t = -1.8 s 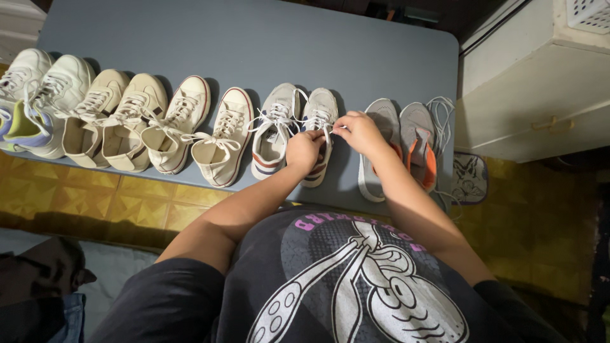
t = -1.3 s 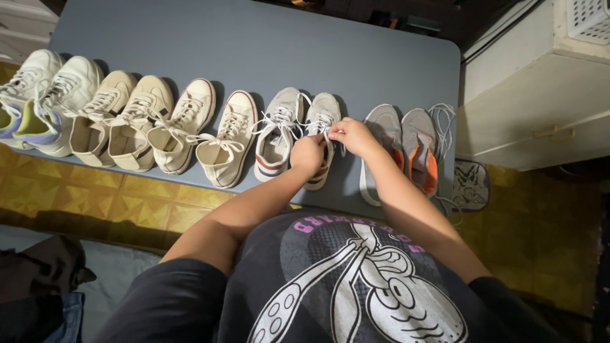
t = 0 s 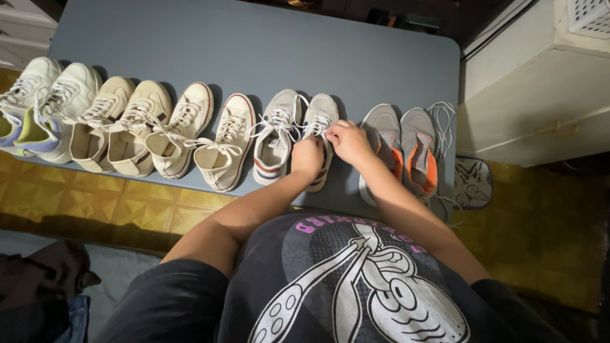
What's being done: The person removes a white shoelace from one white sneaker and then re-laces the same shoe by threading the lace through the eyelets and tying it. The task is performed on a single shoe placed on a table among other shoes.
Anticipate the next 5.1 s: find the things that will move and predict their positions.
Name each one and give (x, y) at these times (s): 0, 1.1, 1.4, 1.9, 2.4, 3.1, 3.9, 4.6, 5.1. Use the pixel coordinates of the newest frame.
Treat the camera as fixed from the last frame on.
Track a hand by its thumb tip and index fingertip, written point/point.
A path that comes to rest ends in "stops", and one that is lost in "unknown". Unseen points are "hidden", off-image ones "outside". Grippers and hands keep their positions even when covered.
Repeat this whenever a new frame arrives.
white shoelace: (320, 128) (319, 128) (318, 126) (317, 132) (328, 120) (337, 115) (334, 109) (345, 100) (321, 141)
left hand: (320, 140)/(319, 143) (323, 147)/(315, 145) (316, 146)/(317, 147) (308, 139)/(300, 132) (310, 102)/(305, 99) (345, 118)/(340, 112) (320, 136)/(320, 128) (345, 139)/(360, 134) (327, 131)/(324, 126)
right hand: (328, 135)/(328, 135) (329, 146)/(328, 143) (327, 146)/(329, 141) (322, 145)/(321, 128) (336, 99)/(334, 103) (330, 139)/(330, 117) (357, 84)/(344, 88) (362, 55)/(352, 59) (335, 95)/(335, 83)

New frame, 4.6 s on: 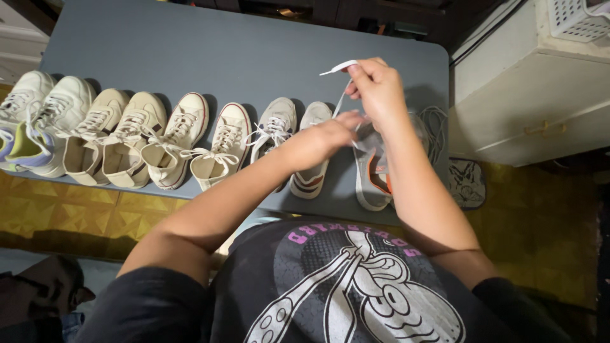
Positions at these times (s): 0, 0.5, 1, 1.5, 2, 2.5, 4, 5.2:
white shoelace: (337, 107) (315, 148) (319, 136) (317, 106) (308, 133) (310, 131) (312, 136) (312, 129)
left hand: (338, 145)/(352, 141) (322, 137)/(319, 133) (309, 147)/(293, 135) (313, 114)/(317, 104) (313, 119)/(303, 123) (298, 133)/(293, 125) (309, 108)/(314, 120) (312, 132)/(310, 124)
right hand: (352, 63)/(344, 67) (329, 102)/(328, 90) (328, 129)/(324, 131) (339, 87)/(331, 80) (330, 109)/(326, 105) (333, 126)/(332, 126) (337, 120)/(336, 125) (314, 118)/(314, 117)

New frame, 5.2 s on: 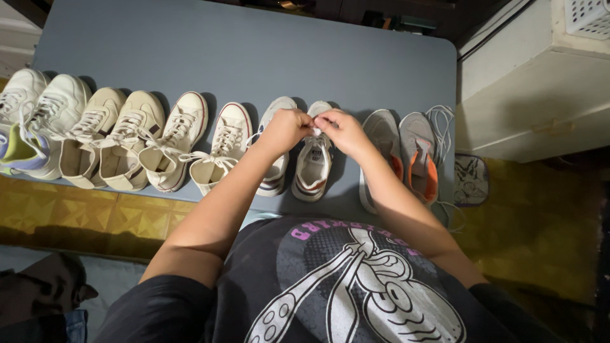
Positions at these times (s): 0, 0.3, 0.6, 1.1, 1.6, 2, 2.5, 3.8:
white shoelace: (316, 133) (312, 136) (314, 139) (317, 144) (349, 136) stops
left hand: (315, 134)/(313, 126) (315, 144)/(310, 125) (309, 143)/(308, 115) (281, 135)/(289, 109) (289, 134)/(285, 100) (354, 149)/(356, 133) (388, 161)/(391, 145) (373, 144)/(370, 132)
right hand: (317, 121)/(317, 119) (315, 135)/(317, 135) (322, 137)/(322, 134) (353, 147)/(353, 145) (361, 135)/(367, 123) (374, 141)/(376, 132) (402, 157)/(405, 149) (389, 150)/(390, 142)

